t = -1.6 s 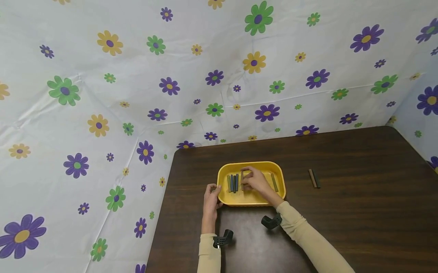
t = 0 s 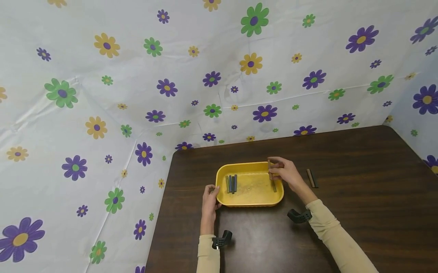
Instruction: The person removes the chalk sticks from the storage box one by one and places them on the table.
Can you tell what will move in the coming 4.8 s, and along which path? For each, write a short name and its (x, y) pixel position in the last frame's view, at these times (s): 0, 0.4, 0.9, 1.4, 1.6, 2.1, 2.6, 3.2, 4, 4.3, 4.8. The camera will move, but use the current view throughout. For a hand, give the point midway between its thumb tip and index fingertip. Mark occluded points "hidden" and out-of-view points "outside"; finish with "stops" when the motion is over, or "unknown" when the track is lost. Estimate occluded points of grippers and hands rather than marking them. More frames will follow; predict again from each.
brown chalk stick: (270, 170) (277, 168) (294, 170) (306, 171) (310, 173) (321, 175) (325, 179) (319, 178) stops
right hand: (270, 165) (278, 163) (294, 165) (308, 166) (312, 167) (323, 172) (328, 175) (323, 175) (323, 173) (321, 169) (313, 162)

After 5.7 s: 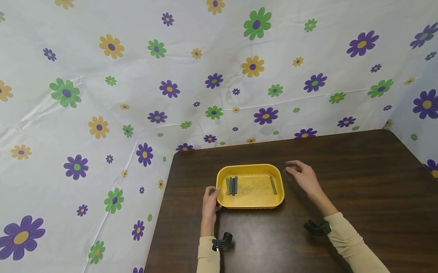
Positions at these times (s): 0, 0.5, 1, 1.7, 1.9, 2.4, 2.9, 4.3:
right hand: (288, 166) (274, 170) (263, 175) (252, 181) (249, 183) (244, 185) (240, 184) (234, 183)

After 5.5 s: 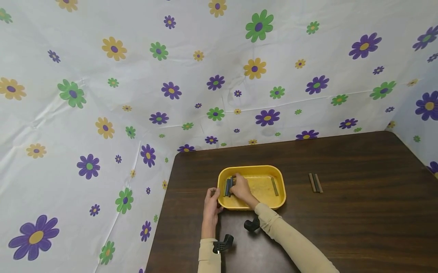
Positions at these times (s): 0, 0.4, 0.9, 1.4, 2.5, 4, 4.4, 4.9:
blue chalk stick: (232, 187) (231, 186) (233, 184) (235, 181) (249, 173) (272, 170) (280, 170) (289, 171)
right hand: (232, 185) (232, 184) (233, 183) (235, 178) (249, 170) (272, 166) (280, 166) (290, 166)

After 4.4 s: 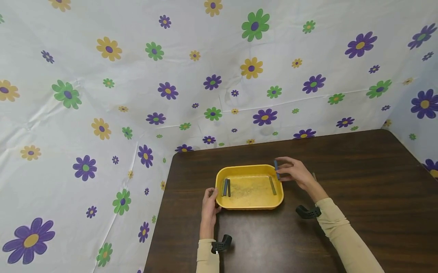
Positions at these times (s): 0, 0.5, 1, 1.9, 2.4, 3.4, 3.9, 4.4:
blue chalk stick: (277, 170) (287, 170) (302, 172) (319, 178) stops
right hand: (278, 165) (288, 165) (303, 168) (322, 175) (322, 178) (324, 172) (317, 168) (302, 166)

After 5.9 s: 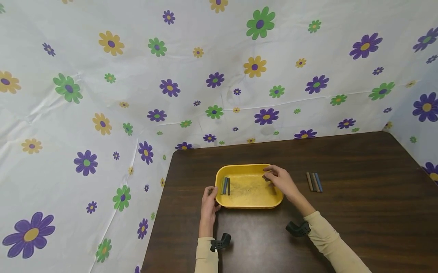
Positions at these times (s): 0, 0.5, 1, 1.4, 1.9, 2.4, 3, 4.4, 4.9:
right hand: (265, 173) (258, 176) (250, 180) (245, 181) (242, 183) (237, 185) (233, 184) (227, 182) (225, 181)

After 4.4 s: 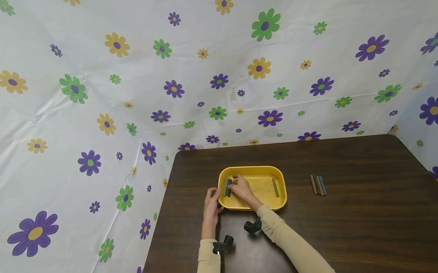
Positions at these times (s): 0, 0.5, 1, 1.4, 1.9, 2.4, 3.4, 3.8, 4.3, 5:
dark green chalk stick: (230, 188) (228, 189) (227, 190) (227, 189) (242, 180) (252, 177) (271, 172) (281, 172) (294, 174) (315, 177)
right hand: (230, 183) (228, 183) (226, 185) (226, 187) (240, 177) (252, 174) (271, 167) (281, 168) (294, 169) (317, 173)

